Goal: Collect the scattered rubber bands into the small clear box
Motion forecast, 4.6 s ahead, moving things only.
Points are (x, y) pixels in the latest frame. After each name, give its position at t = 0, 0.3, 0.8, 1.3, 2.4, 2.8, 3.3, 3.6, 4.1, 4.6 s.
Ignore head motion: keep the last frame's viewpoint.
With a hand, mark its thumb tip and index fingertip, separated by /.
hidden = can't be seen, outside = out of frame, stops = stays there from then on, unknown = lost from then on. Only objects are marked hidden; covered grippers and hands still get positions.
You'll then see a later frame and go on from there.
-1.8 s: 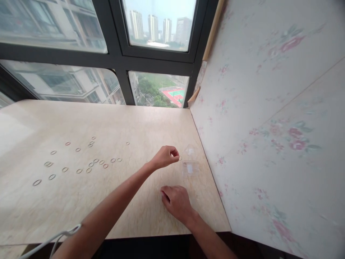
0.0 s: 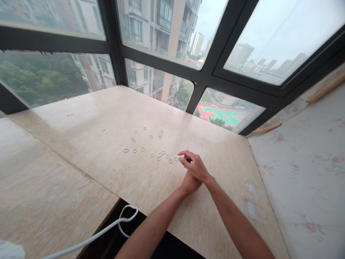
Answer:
pale thin rubber band: (188, 149) (188, 148) (188, 147) (197, 155) (206, 171) (207, 173) (209, 177) (211, 178) (212, 187) (260, 207)
right hand: (181, 159)/(178, 157) (186, 145)/(183, 144) (189, 148)/(189, 149) (198, 157)/(197, 156) (210, 173)/(207, 171) (211, 177)/(207, 175) (212, 180)/(210, 180) (218, 185)/(216, 185) (216, 190)/(214, 190) (263, 208)/(258, 208)

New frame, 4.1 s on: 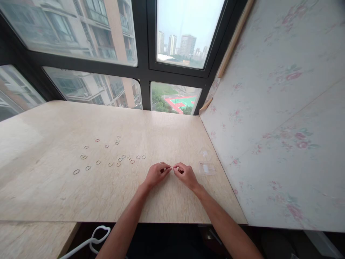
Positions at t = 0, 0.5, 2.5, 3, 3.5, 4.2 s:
pale thin rubber band: (172, 168) (206, 166) hidden hidden hidden hidden
olive rubber band: (119, 137) (119, 137) (117, 137) (118, 136) (131, 132) (197, 151)
left hand: (170, 169)/(172, 170) (168, 168)/(169, 170) (116, 137)/(117, 138) (116, 139)/(117, 140) (132, 131)/(130, 133) (198, 149)/(196, 151)
right hand: (174, 169)/(174, 170) (206, 166)/(205, 167) unknown

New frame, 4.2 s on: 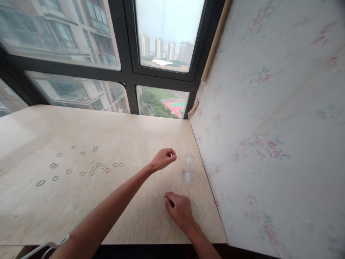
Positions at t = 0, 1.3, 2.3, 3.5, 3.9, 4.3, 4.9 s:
dark rubber band: (59, 155) (59, 155) (59, 155) (62, 158) (70, 162) (79, 163) (89, 158)
left hand: (176, 157)/(174, 159) (141, 178)/(145, 177) (131, 182)/(131, 185) (129, 178)/(130, 183) (132, 181)/(135, 182) (132, 180)/(134, 182) (131, 179)/(135, 179)
right hand: (168, 199)/(164, 198) (166, 200)/(166, 198) (63, 169)/(66, 165) (61, 160)/(61, 159) (76, 165)/(75, 165) (84, 166)/(85, 166) (89, 163)/(88, 161)

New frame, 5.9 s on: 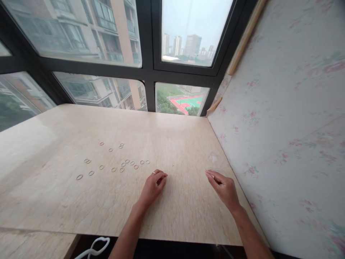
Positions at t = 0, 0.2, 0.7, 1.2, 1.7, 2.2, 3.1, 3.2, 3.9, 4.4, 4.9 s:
dark rubber band: (206, 172) (214, 171) hidden hidden hidden hidden hidden hidden hidden hidden hidden
red rubber band: (136, 167) (136, 167) (136, 167) (135, 168) (134, 168) (134, 169) (198, 168) (202, 168) (218, 169) hidden hidden
left hand: (164, 178)/(167, 178) (165, 178)/(168, 179) (165, 177)/(167, 178) (150, 169)/(153, 169) (134, 172)/(136, 165) (133, 170)/(132, 174) (197, 170)/(197, 170) (202, 170)/(202, 170) (218, 168)/(219, 170) (189, 172)/(186, 177) (182, 184)/(182, 186)
right hand: (208, 175)/(204, 172) (218, 174)/(214, 170) (218, 187)/(213, 184) (211, 195)/(207, 192) (210, 195)/(207, 192) (210, 195)/(207, 192) (211, 193)/(205, 191) (211, 193)/(206, 191) (211, 193)/(205, 192) (210, 192)/(205, 192) (154, 165)/(152, 163)

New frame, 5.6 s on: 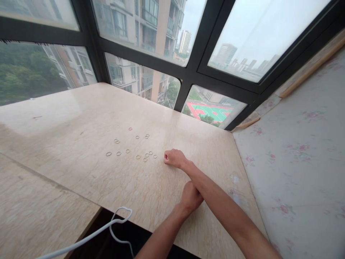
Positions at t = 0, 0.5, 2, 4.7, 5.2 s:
dark rubber band: (164, 159) (198, 166) (245, 194) hidden hidden
gray rubber band: (137, 137) (137, 137) (137, 137) (142, 147) (211, 171)
left hand: (204, 189)/(202, 194) (203, 190)/(199, 193) (206, 187)/(199, 192) (142, 146)/(141, 146) (211, 172)/(208, 172)
right hand: (167, 160)/(166, 160) (198, 167)/(199, 168) (249, 195)/(246, 196) unknown

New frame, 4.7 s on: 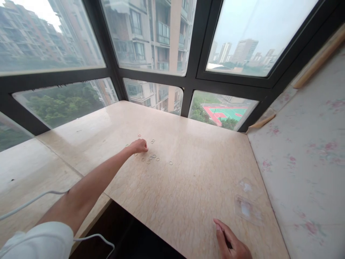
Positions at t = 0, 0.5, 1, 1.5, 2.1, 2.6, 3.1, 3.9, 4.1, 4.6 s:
gray rubber band: (147, 150) (211, 176) (265, 201) (267, 203) hidden hidden hidden hidden hidden hidden
dark brown rubber band: (121, 156) (121, 156) (121, 156) (121, 156) (121, 156) (121, 156) (120, 158) (123, 159) (123, 159) (139, 162)
left hand: (146, 150)/(146, 150) (207, 174)/(205, 174) (250, 195)/(251, 196) (253, 199)/(256, 200) (184, 194)/(187, 195) (155, 205)/(159, 208) unknown

